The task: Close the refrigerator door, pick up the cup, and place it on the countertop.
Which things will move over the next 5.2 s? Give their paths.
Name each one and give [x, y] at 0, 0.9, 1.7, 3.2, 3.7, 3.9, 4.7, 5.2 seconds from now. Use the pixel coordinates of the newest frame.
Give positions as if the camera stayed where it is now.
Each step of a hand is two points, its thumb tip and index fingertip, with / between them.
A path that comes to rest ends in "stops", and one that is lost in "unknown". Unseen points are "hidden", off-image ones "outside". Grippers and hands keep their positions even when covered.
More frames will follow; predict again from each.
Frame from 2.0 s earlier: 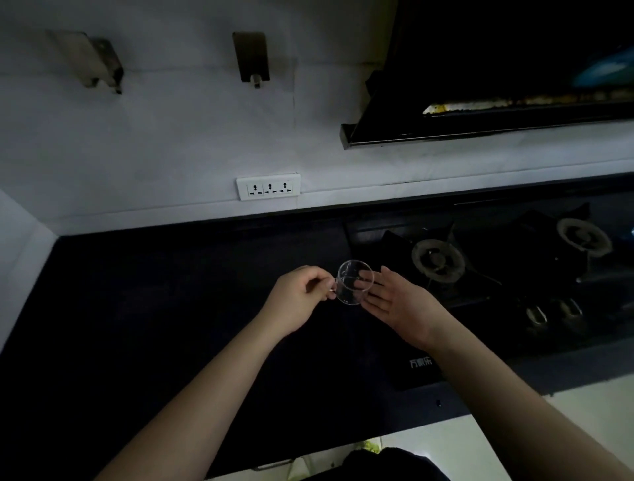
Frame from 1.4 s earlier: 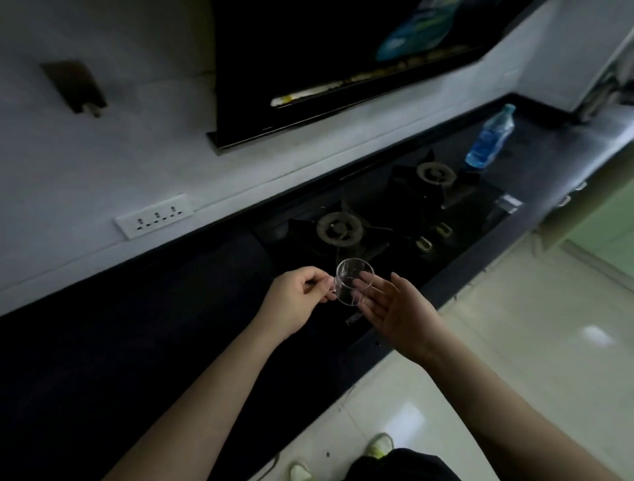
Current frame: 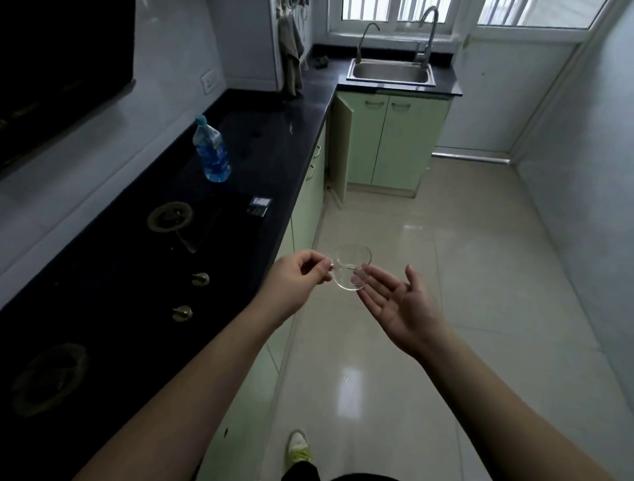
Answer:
small clear glass cup with handle: [351, 268] [375, 176] [373, 126] [301, 90] [265, 105] [258, 111] [249, 132] [248, 134]
left hand: [326, 262]/[329, 268] [357, 172]/[360, 177] [360, 123]/[363, 127] [293, 93]/[295, 94] [258, 111]/[260, 111] [253, 118]/[255, 118] [246, 138]/[246, 140] [246, 140]/[246, 144]
right hand: [404, 266]/[362, 270] [409, 183]/[383, 183] [394, 130]/[378, 133] [312, 91]/[302, 96] [276, 102]/[267, 109] [269, 106]/[261, 114] [254, 126]/[250, 137] [253, 127]/[249, 138]

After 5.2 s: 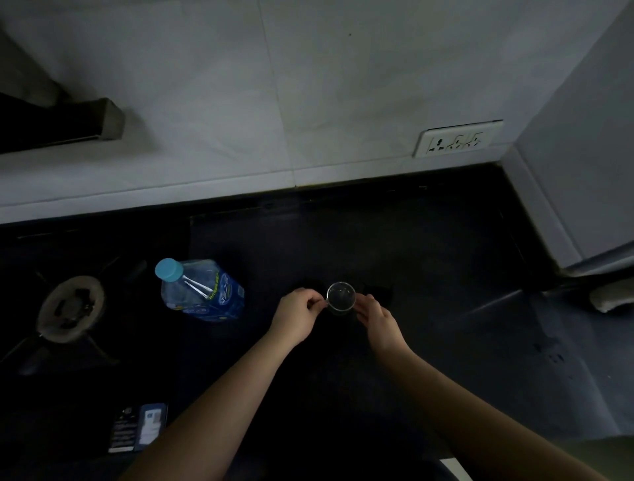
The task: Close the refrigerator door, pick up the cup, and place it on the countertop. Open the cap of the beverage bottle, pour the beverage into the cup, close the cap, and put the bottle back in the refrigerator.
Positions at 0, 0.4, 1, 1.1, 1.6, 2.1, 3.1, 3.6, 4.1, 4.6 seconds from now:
light blue bottle cap: [168, 270] [168, 270] [168, 270] [168, 270] [168, 270] [168, 270] [168, 270] [168, 270] [163, 267] [158, 283]
left hand: [325, 301]/[323, 302] [324, 302]/[323, 302] [309, 299]/[309, 296] [312, 301]/[309, 298] [313, 318]/[303, 296] [303, 349]/[291, 303] [180, 357]/[173, 321] [175, 338]/[157, 305] [187, 330]/[165, 301] [196, 331]/[167, 295]
right hand: [367, 296]/[353, 294] [368, 298]/[352, 296] [364, 301]/[359, 293] [364, 303]/[361, 294] [358, 306]/[352, 296] [327, 329]/[342, 296] [197, 299]/[208, 258] [151, 277]/[165, 244] [149, 273]/[176, 261] [145, 287]/[170, 276]

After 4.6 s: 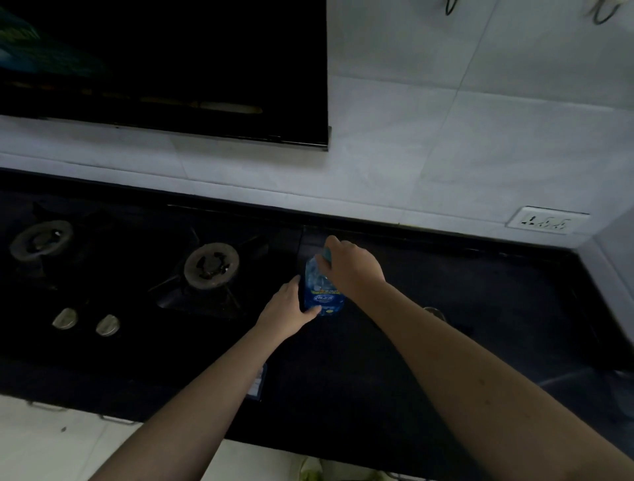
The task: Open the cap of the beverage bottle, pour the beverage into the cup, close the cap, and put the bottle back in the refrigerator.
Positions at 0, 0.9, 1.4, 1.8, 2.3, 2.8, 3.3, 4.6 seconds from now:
blue plastic beverage bottle: [323, 286] [364, 301] [417, 326] [451, 346] [404, 349] [394, 339] [385, 341] [377, 325]
light blue bottle cap: [328, 253] [401, 259] [502, 308] [572, 352] [495, 339] [467, 354] [458, 328] [472, 285]
left hand: [322, 305]/[299, 273] [375, 324]/[360, 281] [432, 362]/[417, 311] [480, 396]/[459, 337] [430, 397]/[420, 334] [404, 381]/[383, 330] [403, 381]/[387, 328] [410, 346]/[385, 308]
right hand: [319, 253]/[333, 252] [377, 250]/[394, 265] [477, 292]/[517, 328] [541, 336]/[586, 376] [495, 356]/[483, 325] [448, 317]/[487, 371] [458, 341]/[454, 319] [467, 295]/[463, 278]

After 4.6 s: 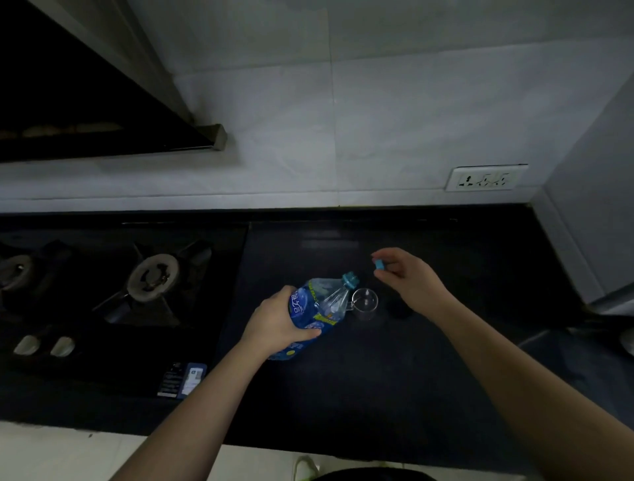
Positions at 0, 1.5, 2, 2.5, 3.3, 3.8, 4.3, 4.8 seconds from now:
light blue bottle cap: [379, 264] [413, 281] [406, 289] [405, 289] [401, 284] stops
left hand: [321, 334]/[302, 298] [327, 340]/[308, 310] [326, 339]/[306, 307] stops
right hand: [375, 274]/[371, 258] [409, 284]/[409, 275] [403, 291]/[404, 280] [402, 290]/[402, 280] [398, 286]/[397, 278] stops

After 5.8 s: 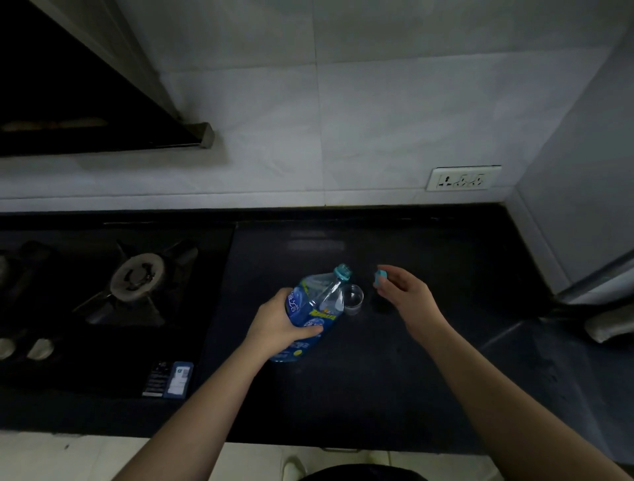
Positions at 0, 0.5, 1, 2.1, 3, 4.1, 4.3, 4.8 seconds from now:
blue plastic beverage bottle: [310, 311] [311, 313] [304, 313] [278, 321] [267, 328] [276, 310] [272, 318] [261, 333]
light blue bottle cap: [380, 277] [343, 265] [300, 287] [261, 311] [246, 322] [264, 285] [251, 290] [222, 321]
left hand: [321, 333]/[302, 299] [317, 336]/[298, 298] [301, 343]/[287, 299] [266, 356]/[251, 312] [248, 366]/[239, 320] [260, 343]/[241, 301] [260, 347]/[238, 305] [246, 366]/[237, 317]
right hand: [379, 279]/[378, 269] [349, 270]/[342, 252] [317, 290]/[298, 273] [270, 312]/[267, 293] [242, 308]/[279, 311] [274, 270]/[268, 278] [260, 309]/[262, 288] [229, 359]/[241, 310]

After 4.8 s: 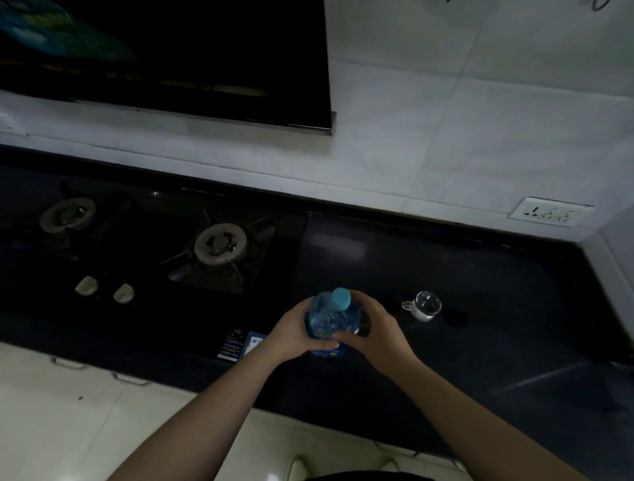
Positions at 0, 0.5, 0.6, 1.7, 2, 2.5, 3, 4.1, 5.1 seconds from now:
left hand: [338, 348]/[327, 299] [329, 349]/[326, 304] [330, 350]/[323, 304] [322, 379]/[292, 354] [334, 435]/[305, 397] outside outside unknown
right hand: [334, 336]/[346, 292] [325, 336]/[343, 294] [325, 336]/[342, 294] [371, 392]/[373, 355] [377, 435]/[369, 389] outside outside outside unknown

